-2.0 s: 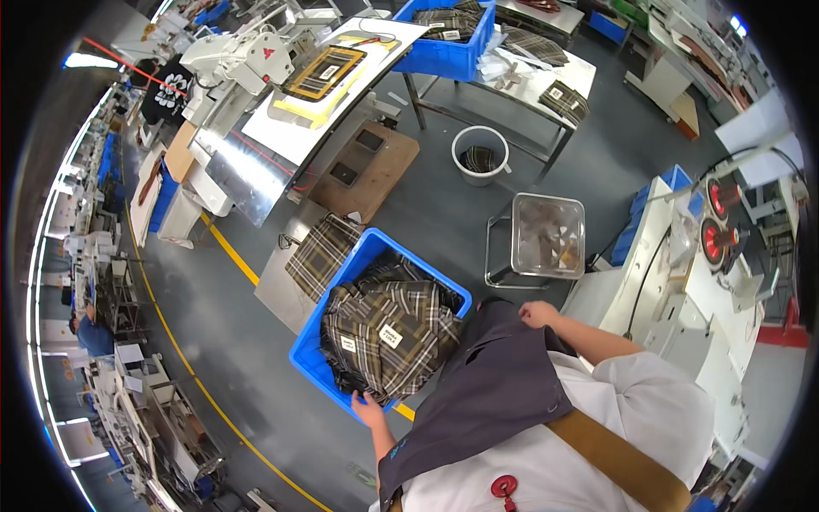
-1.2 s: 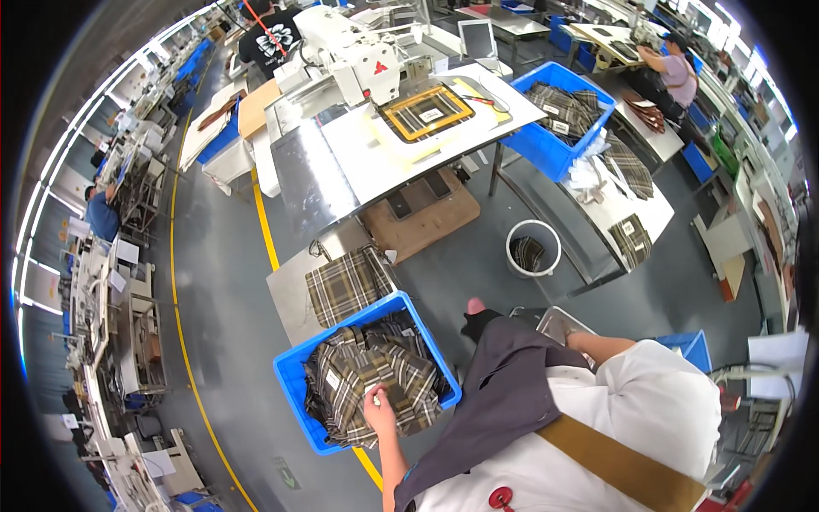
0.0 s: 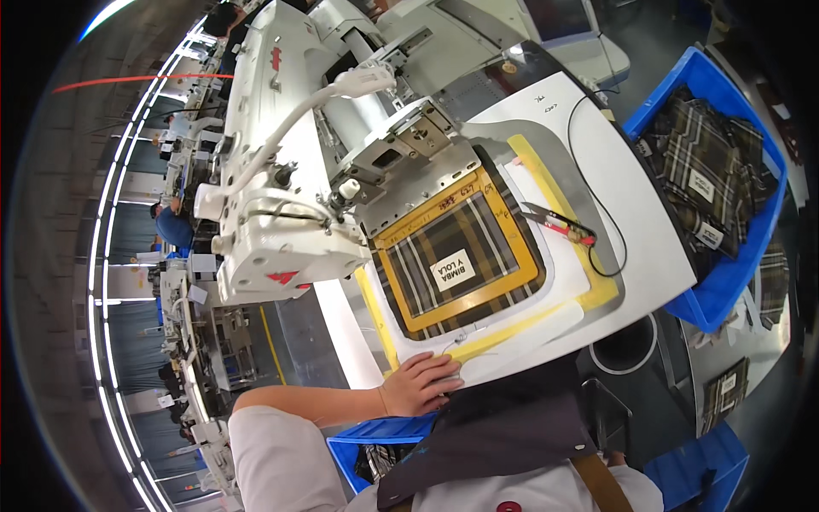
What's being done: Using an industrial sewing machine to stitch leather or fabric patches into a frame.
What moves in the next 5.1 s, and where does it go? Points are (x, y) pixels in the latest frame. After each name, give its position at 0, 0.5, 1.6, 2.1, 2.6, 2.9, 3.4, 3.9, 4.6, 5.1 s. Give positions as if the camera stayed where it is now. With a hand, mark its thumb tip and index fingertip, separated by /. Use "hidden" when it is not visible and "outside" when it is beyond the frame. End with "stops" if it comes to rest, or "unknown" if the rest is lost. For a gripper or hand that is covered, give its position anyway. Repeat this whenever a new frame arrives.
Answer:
left hand: (445, 397)/(461, 379) (436, 408)/(458, 396) (453, 373)/(475, 357) (452, 384)/(472, 365) (457, 397)/(477, 373) (450, 391)/(466, 368) (441, 379)/(446, 365) (333, 332)/(340, 294) (354, 332)/(355, 320) (402, 282)/(397, 278)
right hand: (599, 455)/(603, 452) (633, 447)/(634, 442) (376, 217)/(377, 213) (374, 228)/(376, 230) (375, 233)/(376, 237) (393, 254)/(404, 266) (368, 195)/(373, 202) (360, 209)/(367, 216) (368, 214)/(369, 214) (468, 285)/(472, 271)

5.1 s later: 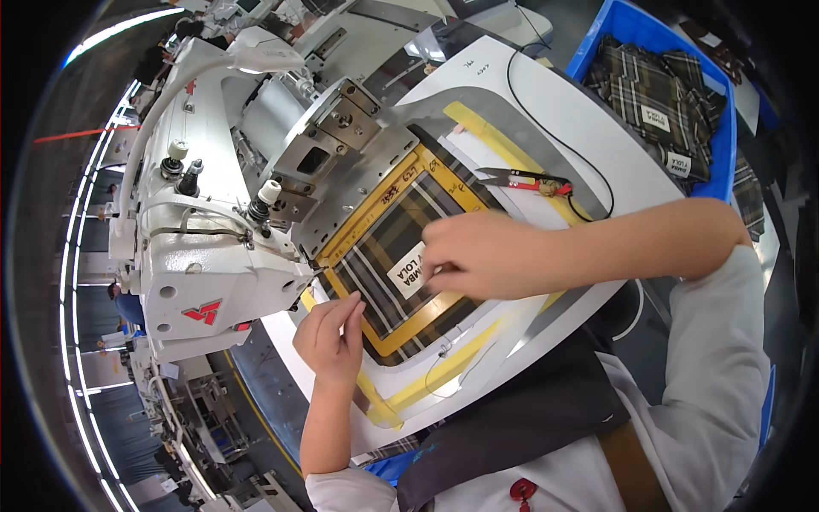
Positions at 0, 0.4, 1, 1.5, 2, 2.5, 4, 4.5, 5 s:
red and black thread snips: (527, 182) (480, 178) (407, 301) (424, 280) (443, 254) (465, 224) stops
left hand: (360, 301)/(352, 296) (362, 296)/(360, 297) (375, 291)/(374, 287) (356, 300)/(357, 299) (354, 280)/(358, 280) (323, 336)/(338, 334) (192, 294)/(194, 288) (365, 300)/(350, 287) (353, 289)/(352, 288)
right hand: (437, 284)/(438, 267) (489, 172)/(474, 185) (371, 271)/(402, 299) (380, 234)/(368, 214) (223, 254)/(244, 240) (370, 339)/(363, 323) (349, 260)/(349, 246) (359, 280)/(357, 269) (359, 283)/(358, 270)

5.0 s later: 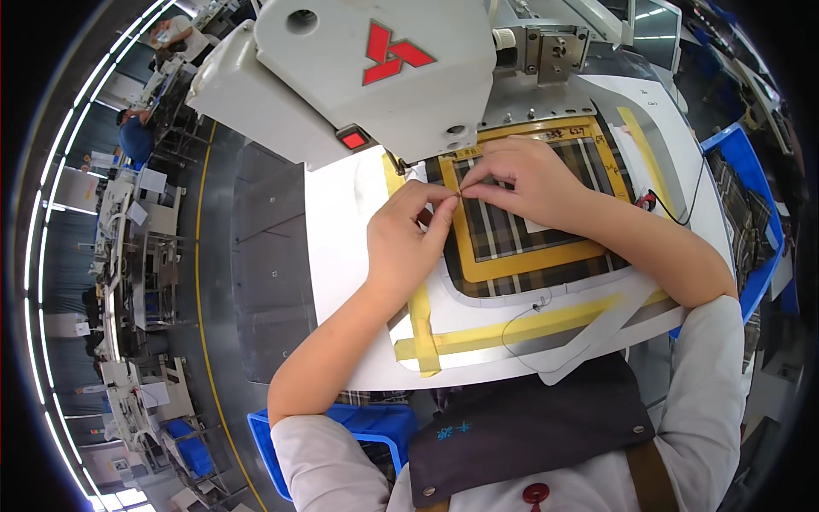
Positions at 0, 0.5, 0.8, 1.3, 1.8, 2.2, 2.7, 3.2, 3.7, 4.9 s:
translucent white plastic strip: (592, 333) (592, 333) (610, 323) (527, 339) (501, 317) (493, 307) stops
left hand: (452, 203)/(448, 201) (453, 202)/(451, 192) (567, 385)/(587, 327) (476, 333)/(486, 316) (444, 302)/(443, 265) (435, 165)/(426, 152) (438, 156)/(427, 139) (438, 156)/(431, 141) (444, 187)/(438, 171) (453, 178)/(453, 175)
right hand: (470, 198)/(472, 186) (474, 198)/(473, 188) (464, 164)/(466, 156) (476, 167)/(482, 163) (469, 161)/(479, 153) (466, 157)/(479, 151) (458, 158)/(470, 147) (461, 156)/(470, 146) (469, 171)/(472, 165) (470, 171)/(474, 162)

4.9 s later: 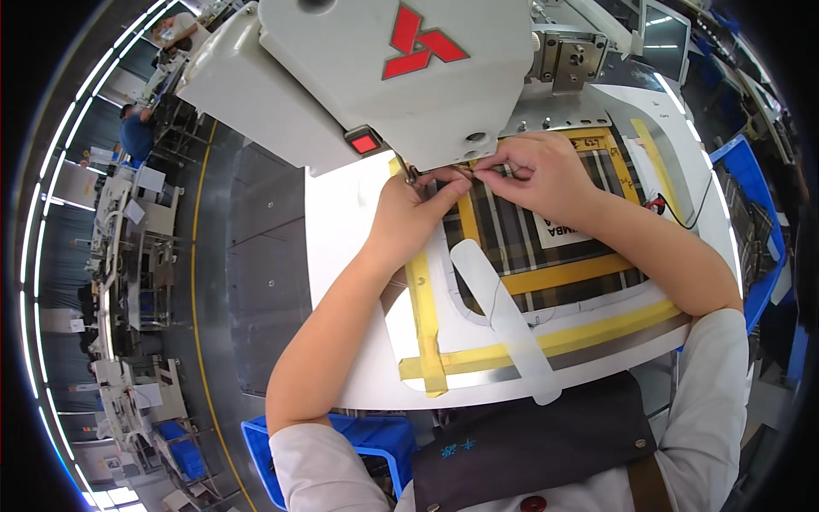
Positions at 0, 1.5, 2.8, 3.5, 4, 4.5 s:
left hand: (464, 184)/(463, 181) (475, 169)/(468, 166) (471, 155)/(454, 137) (471, 156)/(460, 138) (468, 160)/(453, 140) (466, 159)/(452, 141)
right hand: (482, 177)/(487, 168) (496, 153)/(498, 146) (493, 154)/(527, 151) (489, 147)/(520, 148) (489, 158)/(504, 147) (489, 156)/(507, 147)

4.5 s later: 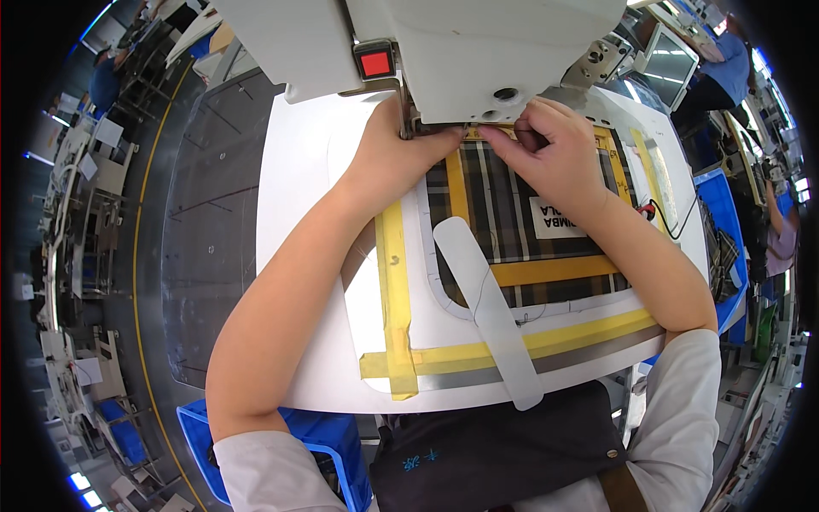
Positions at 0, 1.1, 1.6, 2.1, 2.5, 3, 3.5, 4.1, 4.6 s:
right hand: (488, 132)/(509, 126) (484, 131)/(505, 120) (481, 127)/(510, 124) (479, 131)/(495, 118) (476, 127)/(493, 118) (475, 126)/(483, 111) (480, 129)/(486, 114) (512, 100)/(497, 93) (469, 138)/(470, 121)

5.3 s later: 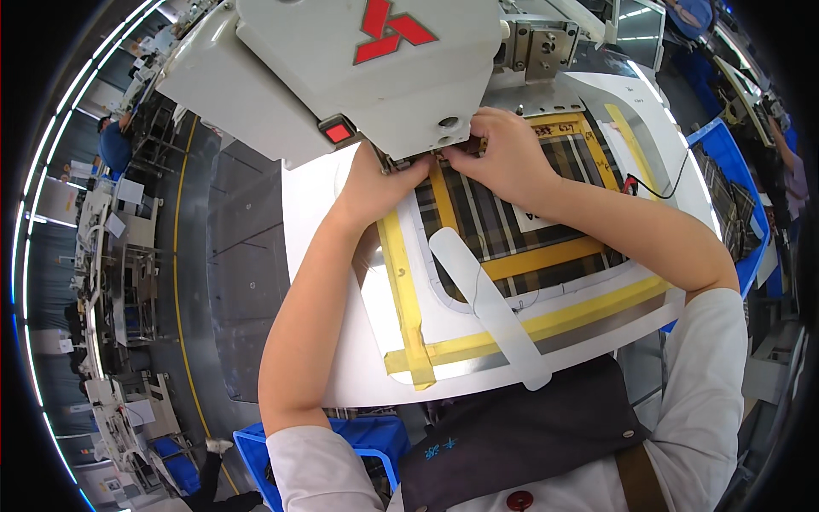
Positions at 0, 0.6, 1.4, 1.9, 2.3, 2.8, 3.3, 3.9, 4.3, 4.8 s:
translucent white plastic strip: (490, 307) (490, 307) (490, 307) (490, 307) (490, 307) (490, 307) (490, 307) (494, 311) (489, 318) (464, 323)
left hand: (428, 160)/(422, 137) (430, 157)/(418, 132) (429, 158)/(420, 134) (429, 159)/(419, 133) (429, 157)/(420, 135) (436, 158)/(426, 144) (435, 156)/(428, 140) (444, 231)/(446, 210) (445, 226)/(451, 214) (428, 237)/(438, 232)
right hand: (449, 151)/(462, 143) (455, 155)/(456, 144) (449, 147)/(455, 139) (445, 149)/(456, 139) (451, 152)/(458, 140) (467, 163)/(470, 158) (455, 151)/(455, 138) (497, 214)/(500, 208) (541, 194)/(543, 193) (638, 91)/(632, 80)

